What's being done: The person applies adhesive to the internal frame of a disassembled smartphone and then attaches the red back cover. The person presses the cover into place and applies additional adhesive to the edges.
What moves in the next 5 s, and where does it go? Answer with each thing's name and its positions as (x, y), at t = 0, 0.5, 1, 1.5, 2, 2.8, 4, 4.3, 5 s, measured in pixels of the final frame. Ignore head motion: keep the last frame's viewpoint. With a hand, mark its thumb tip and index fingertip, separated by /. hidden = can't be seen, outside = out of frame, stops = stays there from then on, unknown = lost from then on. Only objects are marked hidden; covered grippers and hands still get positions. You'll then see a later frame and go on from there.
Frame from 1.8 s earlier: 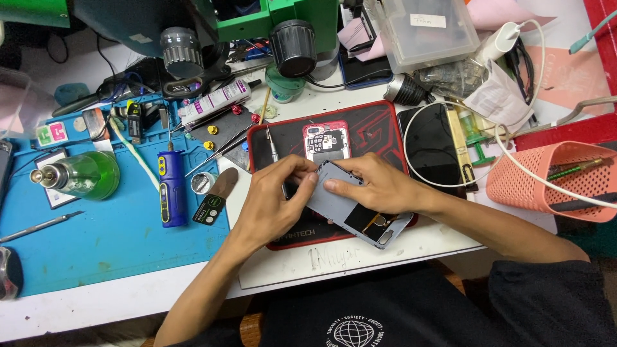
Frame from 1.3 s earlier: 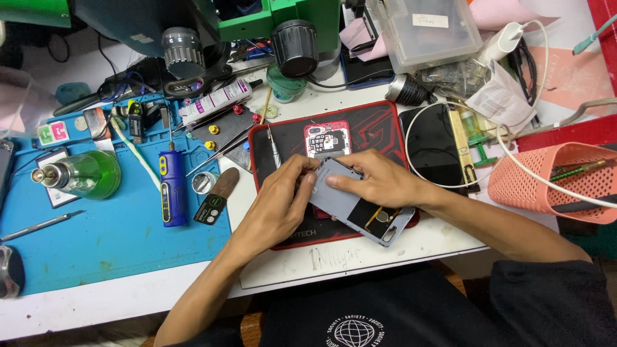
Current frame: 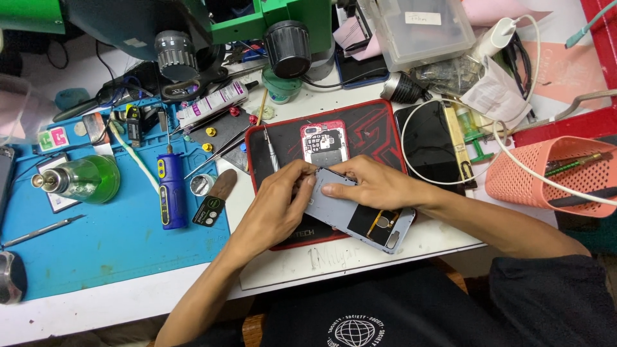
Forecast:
phone back cover, red with grey inside: (361, 210) (357, 217) (354, 218) (355, 216) (359, 210) (364, 213) (349, 199) (333, 187) (362, 135)
left hand: (312, 175)/(318, 181) (317, 172)/(315, 190) (321, 175)/(311, 194) (321, 180)/(314, 191) (311, 164)/(319, 178) (290, 155)/(293, 158) (314, 175)/(317, 184) (286, 161)/(292, 173) (312, 167)/(308, 165)
right hand: (323, 189)/(338, 201) (325, 194)/(340, 206) (324, 196)/(347, 205) (322, 194)/(337, 207) (320, 190)/(341, 203) (327, 197)/(345, 204) (345, 152)/(343, 159) (365, 109)/(366, 150) (348, 149)/(341, 114)

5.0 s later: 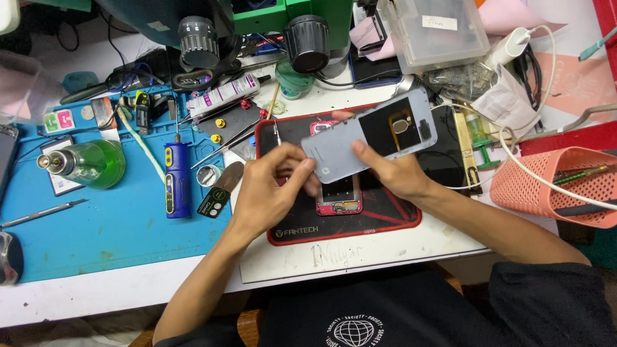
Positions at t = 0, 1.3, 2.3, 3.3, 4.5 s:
phone back cover, red with grey inside: (369, 136) (341, 166) (327, 183) (332, 188) (332, 188)
purple and white glue tube: (222, 96) (229, 86) (220, 119) (297, 169) (299, 151)
small black glue cap: (263, 78) (263, 78) (256, 85) (346, 168) hidden
left hand: (319, 164)/(315, 163) (239, 118)/(239, 94) (227, 128)/(221, 119) (298, 175)/(301, 149) (302, 150)/(307, 148)
right hand: (354, 149)/(349, 114) (330, 178)/(336, 159) (344, 167)/(341, 166) (343, 162)/(342, 184) (348, 146)/(343, 153)

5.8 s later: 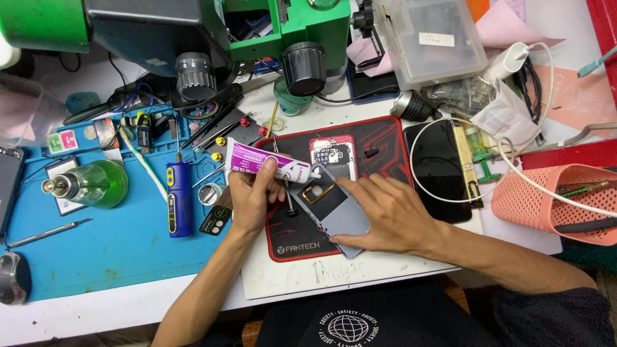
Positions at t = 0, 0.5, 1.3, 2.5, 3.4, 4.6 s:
phone back cover, red with grey inside: (335, 209) (343, 190) (354, 206) (366, 198) (347, 204) (355, 202)
purple and white glue tube: (269, 164) (257, 166) (271, 168) hidden (290, 212) (290, 212)
left hand: (274, 161)/(288, 163) (244, 157)/(276, 162) (281, 167)/(296, 163) (309, 189)/(304, 176) (322, 168)/(329, 168) (321, 167)/(328, 167)
right hand: (332, 239)/(337, 181) (351, 199)/(344, 181) (346, 218)/(330, 203) (353, 213)/(352, 147) (378, 163)/(357, 154) (342, 201)/(332, 174)

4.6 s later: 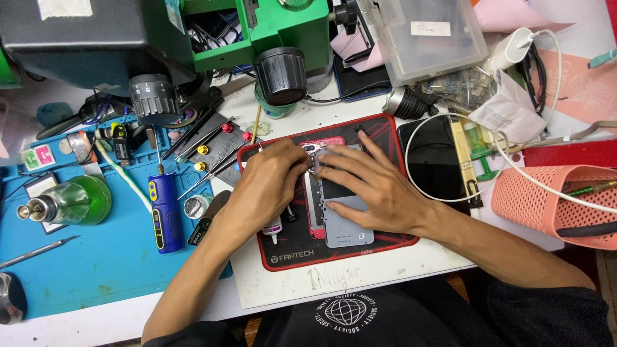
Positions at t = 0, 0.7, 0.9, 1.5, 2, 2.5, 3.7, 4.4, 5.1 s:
purple and white glue tube: (272, 218) (272, 218) (272, 218) (272, 218) (272, 218) (272, 218) (272, 218) (272, 218) (248, 182)
left hand: (303, 165)/(311, 164) (303, 166)/(310, 166) (303, 166)/(309, 166) (286, 183)/(302, 180) (287, 191)/(300, 187) (288, 192)/(300, 188) (297, 188)/(306, 174) (267, 190)/(243, 184) (239, 178)/(264, 174)
right hand: (327, 201)/(314, 173) (324, 203)/(312, 178) (322, 202)/(311, 178) (323, 201)/(313, 178) (325, 197)/(313, 180) (326, 196)/(314, 182) (328, 197)/(319, 182) (331, 194)/(325, 159) (340, 195)/(330, 166)

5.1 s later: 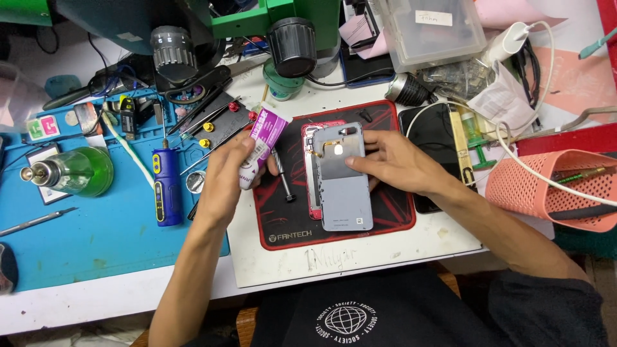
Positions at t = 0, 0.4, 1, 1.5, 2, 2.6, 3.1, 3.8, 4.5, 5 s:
phone back cover, red with grey inside: (343, 177) (339, 182) (340, 189) (339, 197) (339, 190) (339, 186) (338, 185) (339, 186) (340, 187) (342, 190)
purple and white glue tube: (260, 145) (263, 130) (266, 139) (268, 140) (266, 139) (265, 135) stops
left hand: (251, 141)/(275, 143) (260, 121)/(282, 137) (282, 140)/(286, 138) (283, 140)/(282, 148) (279, 141)/(281, 145) (278, 135)/(281, 143) (275, 134)/(280, 140) (274, 131)/(279, 139) stops
right hand: (346, 165)/(337, 141) (339, 182)/(331, 156) (343, 191)/(332, 169) (344, 197)/(329, 151) (345, 192)/(332, 141) (345, 188)/(332, 135) (345, 188)/(332, 135) (345, 188)/(333, 135) (347, 188)/(334, 139) (347, 187)/(332, 141)

